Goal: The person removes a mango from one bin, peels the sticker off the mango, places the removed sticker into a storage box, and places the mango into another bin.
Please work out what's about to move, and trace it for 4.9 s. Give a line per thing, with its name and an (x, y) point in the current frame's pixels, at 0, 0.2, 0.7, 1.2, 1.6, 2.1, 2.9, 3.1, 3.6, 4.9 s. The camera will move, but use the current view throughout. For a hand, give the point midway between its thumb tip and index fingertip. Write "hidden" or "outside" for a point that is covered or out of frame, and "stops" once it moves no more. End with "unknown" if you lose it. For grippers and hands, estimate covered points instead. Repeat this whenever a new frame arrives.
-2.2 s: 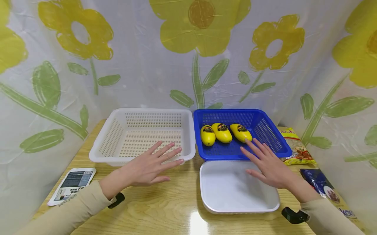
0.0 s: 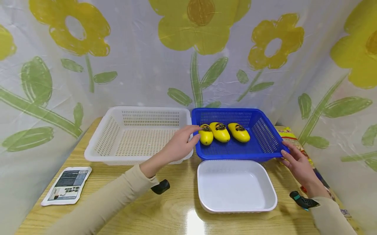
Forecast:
yellow mango: (206, 135) (206, 135) (206, 135) (208, 136) (212, 135) (214, 135) (218, 132) (218, 131) (223, 122) (196, 150)
black and gold sticker: (206, 128) hidden hidden hidden hidden hidden (218, 124) (219, 123) (224, 115) (197, 147)
left hand: (197, 132) (205, 128) (208, 122) (208, 124) (209, 126) (210, 127) (215, 125) (216, 125) (220, 118) (190, 152)

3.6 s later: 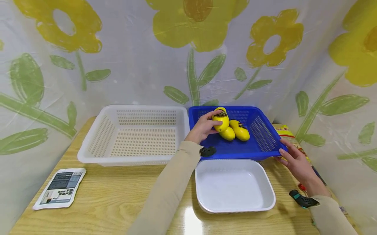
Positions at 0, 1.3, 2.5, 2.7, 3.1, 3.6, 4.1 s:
yellow mango: (220, 121) (193, 151) (169, 195) (168, 195) (170, 190) stops
black and gold sticker: (221, 114) (194, 147) (171, 188) (170, 188) (171, 184) stops
left hand: (217, 117) (187, 153) (169, 189) (167, 188) (169, 184) (169, 183) (166, 181)
right hand: (273, 144) (273, 144) (274, 144) (274, 144) (252, 140) (192, 167) (170, 174)

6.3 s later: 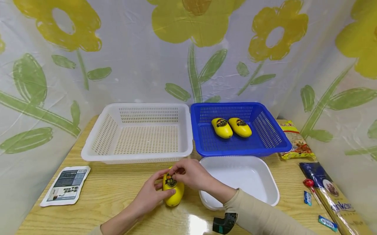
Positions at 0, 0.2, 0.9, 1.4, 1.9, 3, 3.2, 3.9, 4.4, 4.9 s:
black and gold sticker: (171, 181) (171, 181) (196, 164) (225, 172) (225, 178) (214, 180) stops
right hand: (168, 174) (168, 174) (193, 162) (221, 169) (221, 174) (210, 176) (210, 178) stops

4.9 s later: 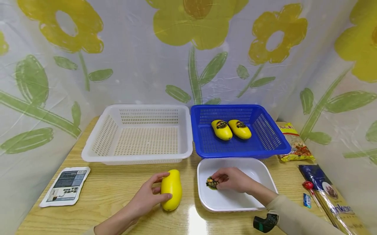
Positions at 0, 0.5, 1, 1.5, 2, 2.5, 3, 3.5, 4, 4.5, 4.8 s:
yellow mango: (171, 191) (171, 190) (170, 191) (168, 191) (166, 190) (165, 191) (164, 191) (163, 191) (165, 189) (186, 191) (197, 189)
left hand: (167, 182) (168, 182) (165, 183) (159, 184) (133, 166) (82, 141) (87, 149) stops
right hand: (210, 182) (204, 174) (187, 175) (169, 181) (159, 184) (157, 186) (155, 188) (153, 187) (155, 185) (178, 184) (191, 181)

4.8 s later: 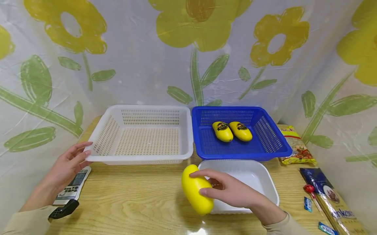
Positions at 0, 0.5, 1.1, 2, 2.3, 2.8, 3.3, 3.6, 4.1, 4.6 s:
yellow mango: (197, 190) (203, 176) (184, 134) (157, 135) (157, 140) stops
right hand: (192, 182) (198, 168) (179, 126) (150, 128) (150, 133) (151, 134) (152, 134) (153, 129) (173, 117) (241, 148)

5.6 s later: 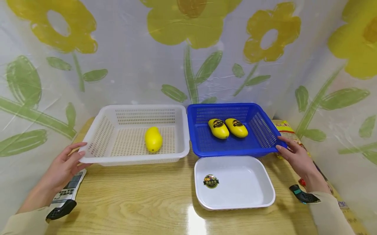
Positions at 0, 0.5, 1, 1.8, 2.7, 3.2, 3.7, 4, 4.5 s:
left hand: (84, 148) (84, 148) (83, 136) (183, 120) (213, 117) (215, 121) (217, 124) stops

